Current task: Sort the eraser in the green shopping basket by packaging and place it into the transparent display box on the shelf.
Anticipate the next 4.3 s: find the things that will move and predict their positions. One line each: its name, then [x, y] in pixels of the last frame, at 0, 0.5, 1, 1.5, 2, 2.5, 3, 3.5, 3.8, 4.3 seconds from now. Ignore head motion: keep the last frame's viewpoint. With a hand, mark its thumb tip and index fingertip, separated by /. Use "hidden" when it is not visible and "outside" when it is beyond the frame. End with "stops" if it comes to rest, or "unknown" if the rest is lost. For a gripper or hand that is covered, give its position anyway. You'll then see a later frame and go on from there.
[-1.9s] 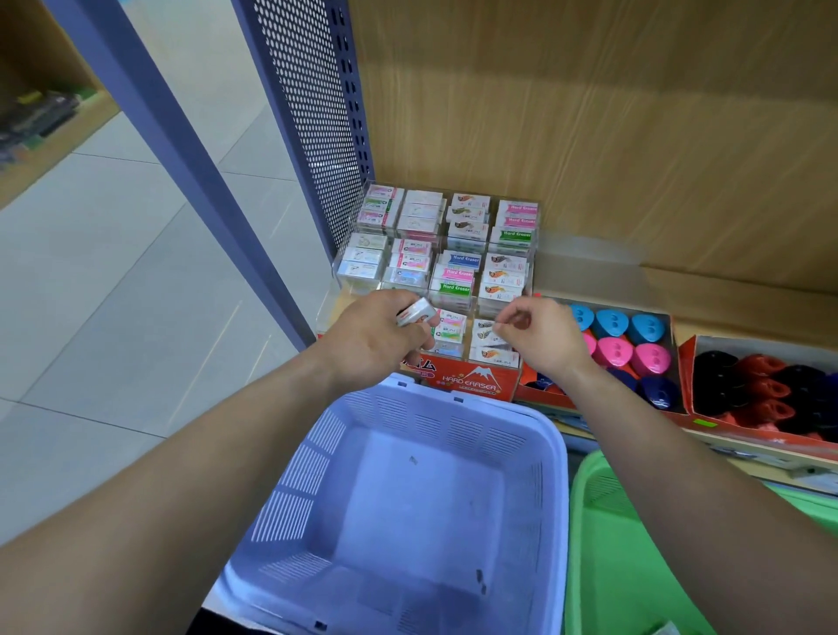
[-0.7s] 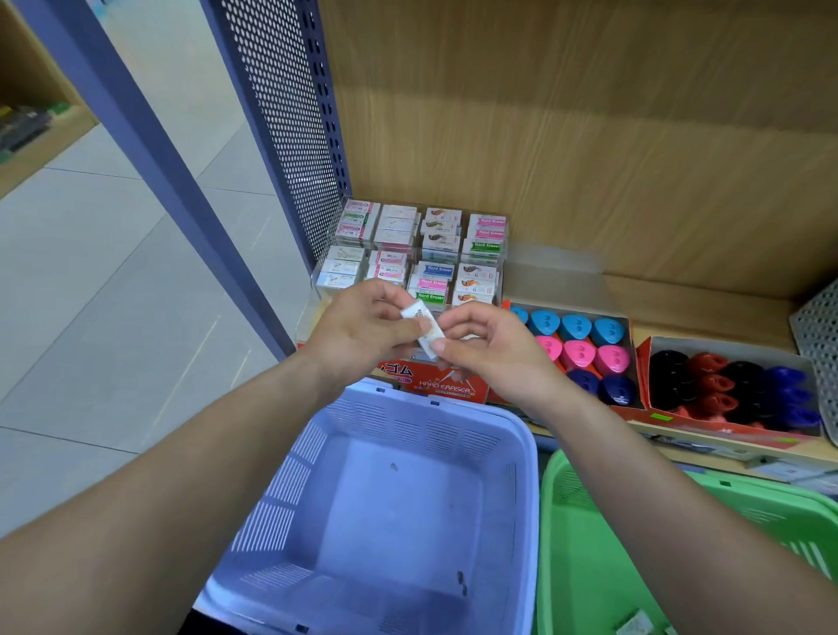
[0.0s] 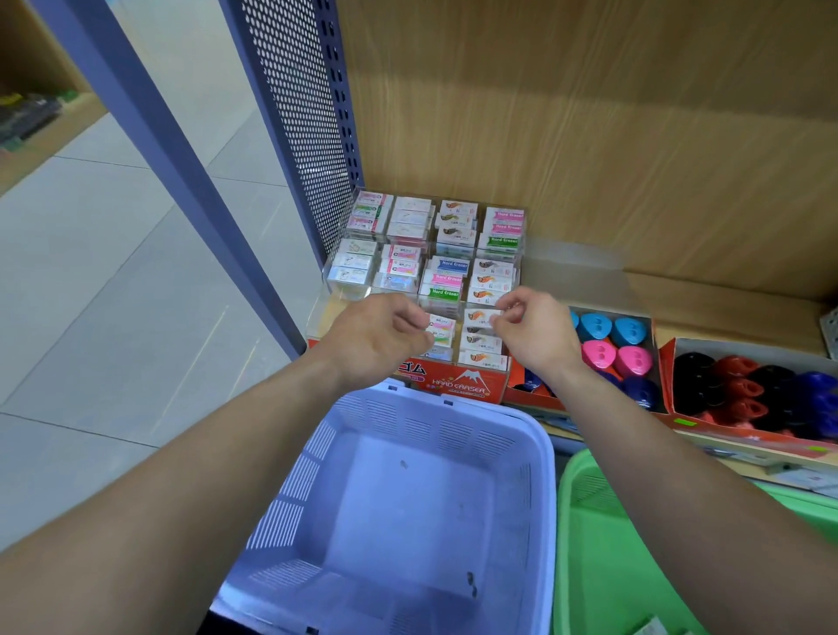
bunch of small wrapped erasers: hidden hidden hidden outside outside outside outside outside outside [677, 591]
left hand: [432, 333]/[429, 326] [436, 336]/[435, 328] [436, 346]/[437, 337] [527, 459]/[525, 433] [578, 598]/[547, 499] [575, 592]/[544, 497] [572, 587]/[545, 494] [576, 591]/[542, 495] [574, 590]/[541, 494] [643, 591]/[620, 515]
right hand: [495, 315]/[496, 308] [508, 312]/[510, 301] [483, 338]/[476, 309] [598, 427]/[590, 406] [619, 613]/[604, 579] outside outside outside outside [636, 595]/[636, 589]

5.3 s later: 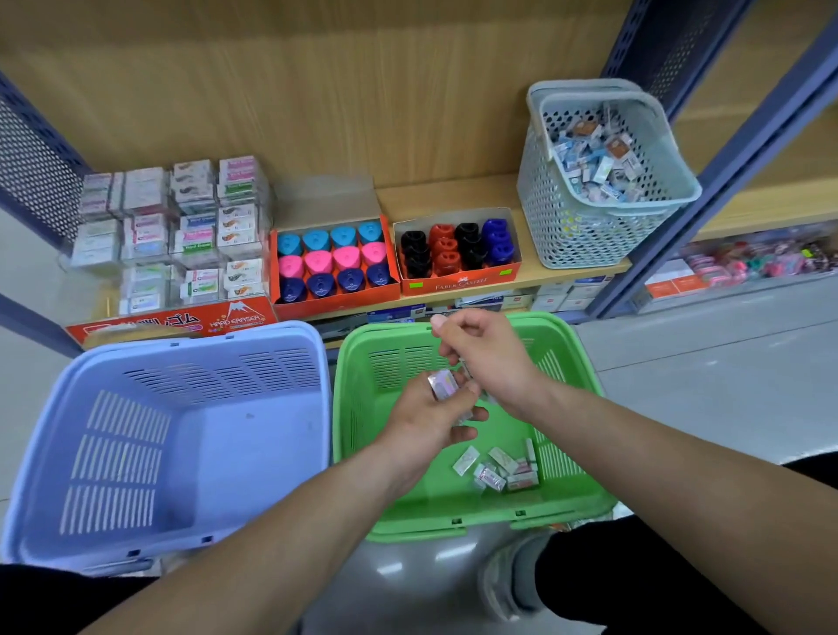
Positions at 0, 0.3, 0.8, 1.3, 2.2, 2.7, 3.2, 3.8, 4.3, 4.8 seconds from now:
bunch of small wrapped erasers: [445, 386] [433, 389] [407, 386] [405, 387] [420, 387] [418, 425] [406, 416] stops
left hand: [477, 386]/[475, 385] [458, 384]/[448, 377] [425, 385]/[421, 360] [429, 387]/[427, 361] [445, 400]/[433, 364] [434, 443]/[430, 425] [423, 429]/[419, 415] stops
right hand: [433, 318]/[437, 341] [428, 329]/[434, 344] [435, 382]/[432, 369] [433, 388]/[434, 370] [444, 376]/[449, 370] [496, 450]/[499, 425] [486, 488]/[484, 461] [472, 478]/[450, 448] [476, 495]/[466, 470] [473, 492]/[467, 478]

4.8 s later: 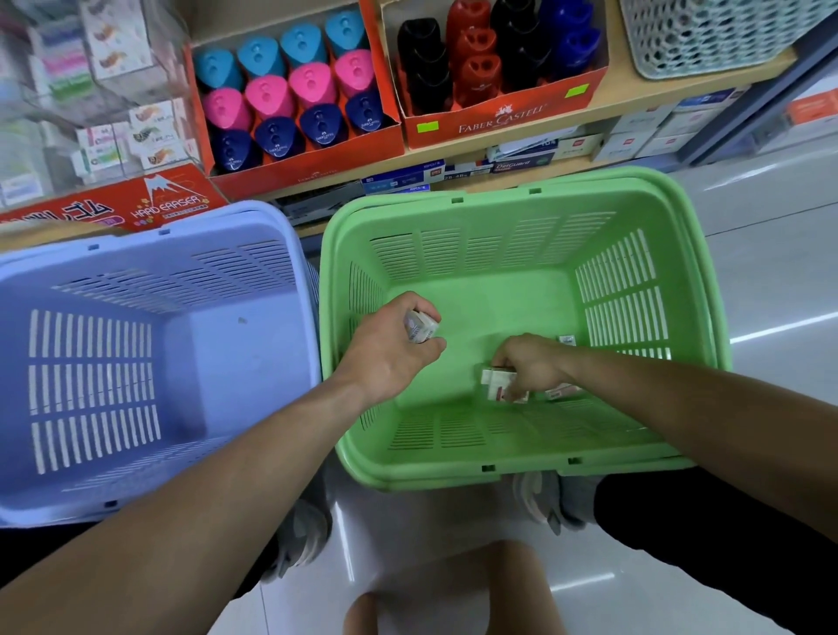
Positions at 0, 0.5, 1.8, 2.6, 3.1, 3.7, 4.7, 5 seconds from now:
pale green-white eraser: hidden [502, 268] [360, 273] [346, 260] [260, 209] [96, 162] [28, 97] [27, 72]
pale green-white eraser: hidden hidden [323, 228] [280, 278] [166, 262] outside outside outside
white eraser with pink label: hidden hidden [309, 303] [254, 311] [133, 304] outside outside outside
bunch of small wrapped erasers: [420, 326] [376, 279] [271, 273] [216, 285] [75, 263] outside outside outside
left hand: [447, 338]/[438, 320] [454, 284]/[415, 256] [326, 263]/[321, 231] [283, 265]/[267, 242] [182, 252]/[127, 215] outside outside outside
right hand: [509, 399]/[500, 383] [486, 321]/[475, 278] [327, 299]/[329, 253] [335, 284]/[309, 252] [253, 243]/[225, 195] [29, 136]/outside [32, 95]/[22, 72] [34, 67]/[17, 49]

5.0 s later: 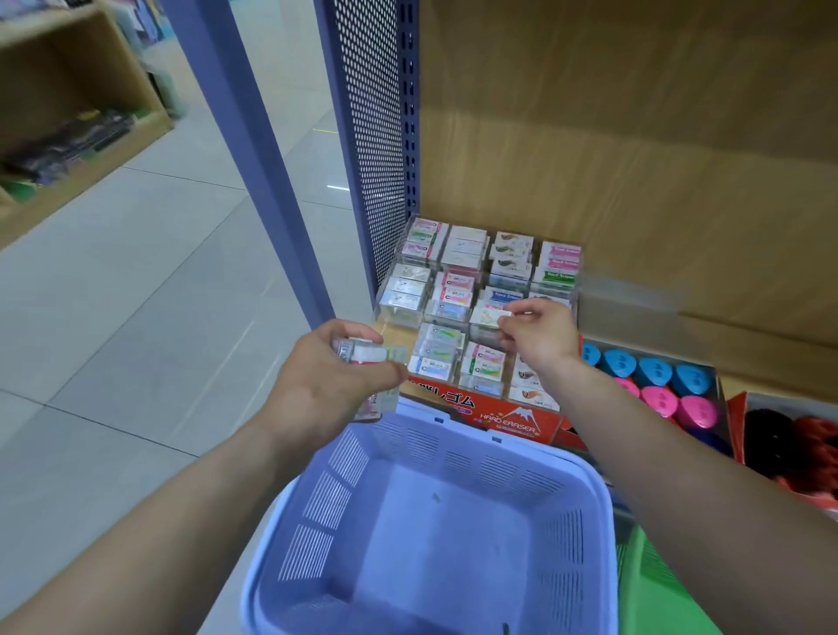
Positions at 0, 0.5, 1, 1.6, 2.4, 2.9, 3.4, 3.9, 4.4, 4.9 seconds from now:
pale green-white eraser: [491, 317] [520, 289] [569, 308] [386, 327] [385, 351] stops
pale green-white eraser: [392, 377] [380, 370] [426, 367] [335, 372] [330, 364] [371, 341] [417, 330] [412, 333] [391, 336] [394, 334]
white eraser with pink label: [368, 380] [357, 375] [408, 368] [310, 374] [302, 366] [341, 352] [347, 349] [330, 362] [306, 372] [320, 362]
bunch of small wrapped erasers: [354, 352] [344, 347] [394, 341] [298, 348] [288, 343] [315, 326] [320, 321] [314, 333] [291, 343] [307, 336]
left hand: [407, 367]/[383, 341] [393, 363]/[371, 338] [442, 360]/[420, 332] [346, 368]/[325, 344] [339, 355]/[317, 334] [384, 335]/[372, 322] [391, 332]/[366, 307] [372, 352]/[347, 323] [348, 366]/[325, 337] [358, 360]/[336, 330]
right hand: [504, 321]/[503, 309] [535, 296]/[540, 285] [587, 316]/[589, 306] [401, 323]/[401, 320] [395, 342]/[386, 343] [382, 361]/[373, 326] [416, 348]/[408, 325] [424, 326]/[427, 310] [397, 326]/[403, 329] [402, 315]/[406, 314]

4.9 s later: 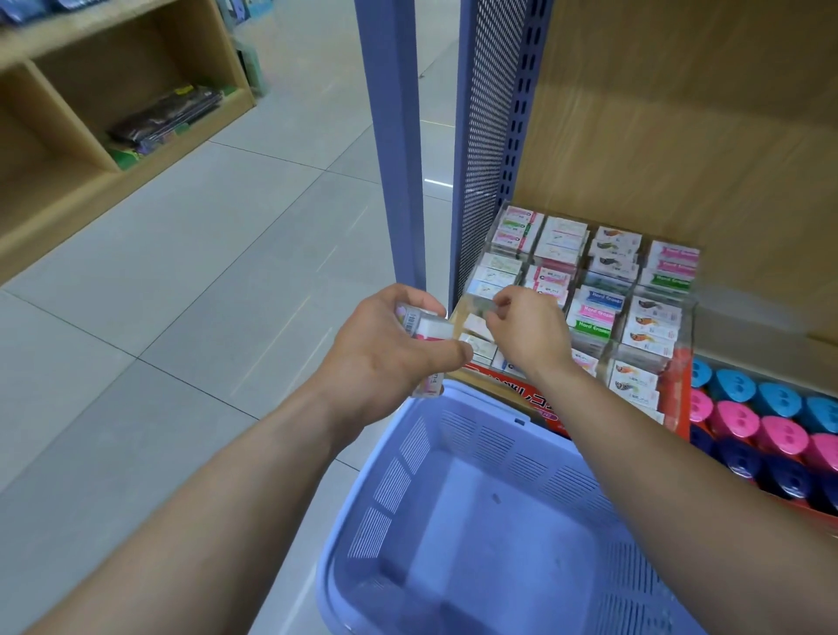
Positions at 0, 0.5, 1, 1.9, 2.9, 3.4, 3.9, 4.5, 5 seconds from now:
white eraser with pink label: [433, 351] [435, 351] [578, 364] [676, 398] [593, 323] [602, 323] [613, 323] stops
clear-wrapped eraser with light green label: hidden hidden hidden hidden hidden [633, 350] [728, 356] [583, 371] [597, 378]
white eraser with brown swirl: hidden hidden hidden hidden hidden hidden hidden [532, 344] [563, 347]
green-striped Hard Eraser: hidden hidden hidden hidden hidden hidden hidden [521, 338] [542, 338]
bunch of small wrapped erasers: [416, 322] [412, 317] [560, 328] [577, 357] [564, 336] [599, 342] [570, 337] [515, 334] [537, 335]
left hand: [469, 353]/[445, 318] [486, 324]/[448, 308] [676, 347]/[634, 339] [618, 396]/[599, 359] [602, 365]/[582, 325] [667, 396]/[626, 333] [594, 380]/[599, 333] [543, 372]/[538, 331] [575, 376]/[558, 333]
right hand: [491, 308]/[494, 306] [492, 334]/[483, 316] [576, 423]/[602, 323] [697, 408]/[699, 384] [608, 323]/[599, 313] [636, 346]/[625, 341] [706, 323]/[686, 310] [578, 376]/[586, 377] [605, 337]/[587, 336]

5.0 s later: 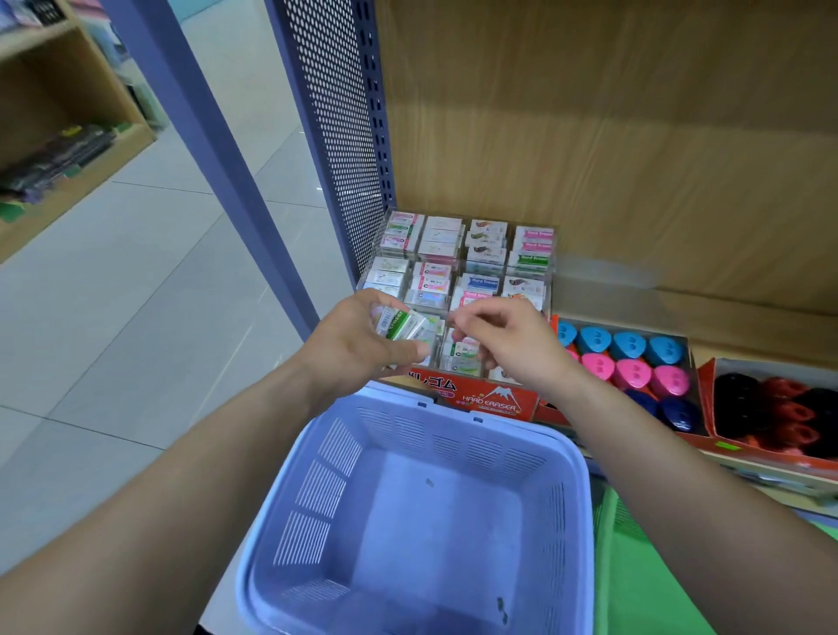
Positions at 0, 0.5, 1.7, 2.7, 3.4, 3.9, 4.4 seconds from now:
white eraser with brown swirl: [415, 329] [459, 328] [539, 339] [513, 344] [508, 347] [512, 344] hidden
green-striped Hard Eraser: [397, 323] [417, 320] [420, 335] [430, 340] [430, 339] [444, 344] [474, 349]
bunch of small wrapped erasers: [392, 322] [406, 315] [414, 331] [422, 335] [420, 334] [430, 336] [443, 337]
left hand: [427, 351]/[412, 318] [448, 347]/[437, 313] [445, 349]/[438, 323] [448, 349]/[442, 323] [449, 345]/[440, 322] [460, 366]/[451, 333] [483, 378]/[473, 338]
right hand: [460, 315]/[447, 316] [477, 322]/[466, 302] [539, 332]/[543, 321] [532, 341]/[523, 319] [514, 369]/[512, 342] [518, 370]/[514, 348] [494, 353]/[480, 325]

